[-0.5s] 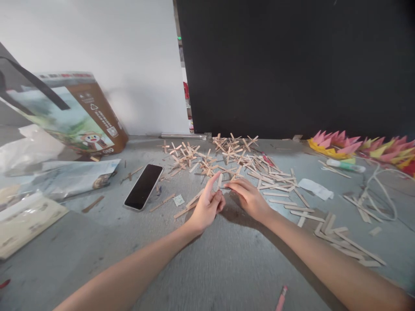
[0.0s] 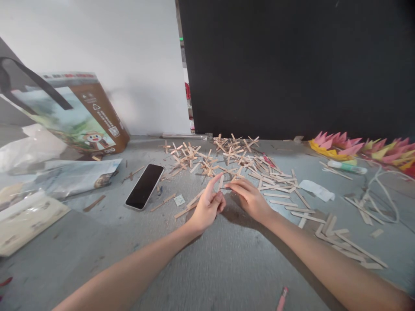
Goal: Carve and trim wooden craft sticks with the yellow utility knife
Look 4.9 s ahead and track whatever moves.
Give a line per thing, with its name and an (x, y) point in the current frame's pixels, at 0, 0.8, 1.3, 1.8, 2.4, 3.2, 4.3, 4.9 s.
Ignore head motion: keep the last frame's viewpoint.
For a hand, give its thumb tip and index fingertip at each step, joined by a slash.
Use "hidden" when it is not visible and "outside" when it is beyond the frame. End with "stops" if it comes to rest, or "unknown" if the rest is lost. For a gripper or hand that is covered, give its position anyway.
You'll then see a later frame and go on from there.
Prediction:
wooden craft stick: (221, 184) (218, 183) (220, 184) (219, 184) (220, 188) (223, 190) stops
left hand: (224, 192)/(221, 175) (221, 189)/(217, 174) (222, 191)/(220, 175) (223, 192)/(220, 174) (226, 197)/(227, 180) (227, 203)/(229, 183) (225, 203)/(230, 185) (227, 207)/(232, 188)
right hand: (237, 191)/(224, 186) (238, 190)/(228, 186) (237, 192)/(224, 187) (237, 192)/(223, 187) (236, 194)/(223, 190) (236, 195)/(224, 194) (235, 196)/(224, 196) (235, 198)/(224, 198)

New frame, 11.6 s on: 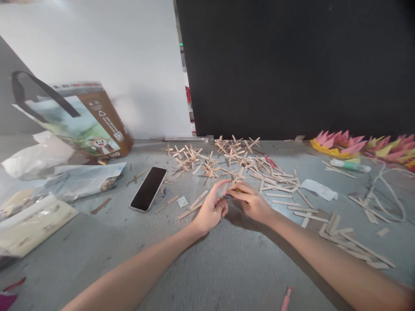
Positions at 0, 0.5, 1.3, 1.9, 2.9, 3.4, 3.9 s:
left hand: (228, 199)/(228, 183) (227, 200)/(228, 183) (227, 208)/(233, 186) stops
right hand: (237, 196)/(223, 194) (237, 195)/(223, 193) (237, 196)/(225, 199) stops

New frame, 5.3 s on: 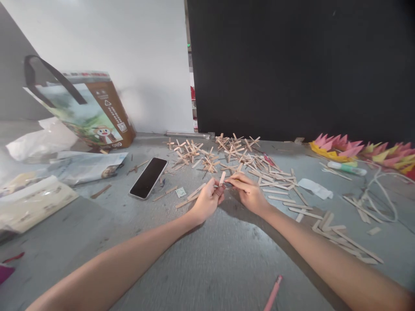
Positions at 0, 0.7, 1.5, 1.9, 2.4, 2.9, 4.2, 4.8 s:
left hand: (227, 185)/(221, 190) (226, 185)/(226, 194) (227, 186)/(228, 196) (227, 189)/(226, 200) stops

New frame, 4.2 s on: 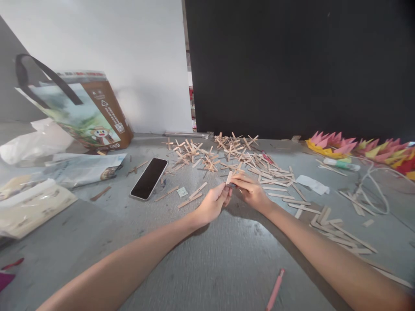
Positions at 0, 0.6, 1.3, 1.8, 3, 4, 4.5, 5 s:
wooden craft stick: (229, 180) (230, 182) (224, 176) (225, 177) (219, 175) (224, 179) stops
left hand: (230, 187)/(229, 198) (232, 189)/(230, 200) (227, 183)/(226, 184) (226, 180)/(220, 186) (222, 177)/(215, 184) (225, 179)/(218, 184) (226, 186)/(221, 184) (225, 180)/(223, 185)

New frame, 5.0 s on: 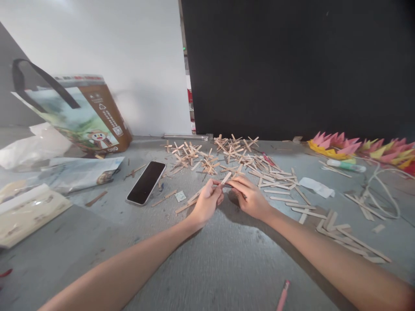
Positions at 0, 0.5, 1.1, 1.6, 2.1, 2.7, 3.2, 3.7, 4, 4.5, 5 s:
wooden craft stick: (224, 181) (224, 180) (224, 180) (226, 182) (229, 184) (229, 184) (228, 185) (228, 184) (230, 184) (217, 176) (214, 175)
left hand: (224, 184)/(222, 189) (224, 183)/(221, 188) (223, 182)/(221, 189) (225, 185)/(222, 191) (227, 187)/(224, 193) (227, 187)/(222, 193) (226, 188)/(222, 193) (227, 187)/(223, 193) (228, 188)/(224, 194) (217, 180)/(216, 186) (216, 177)/(214, 183)

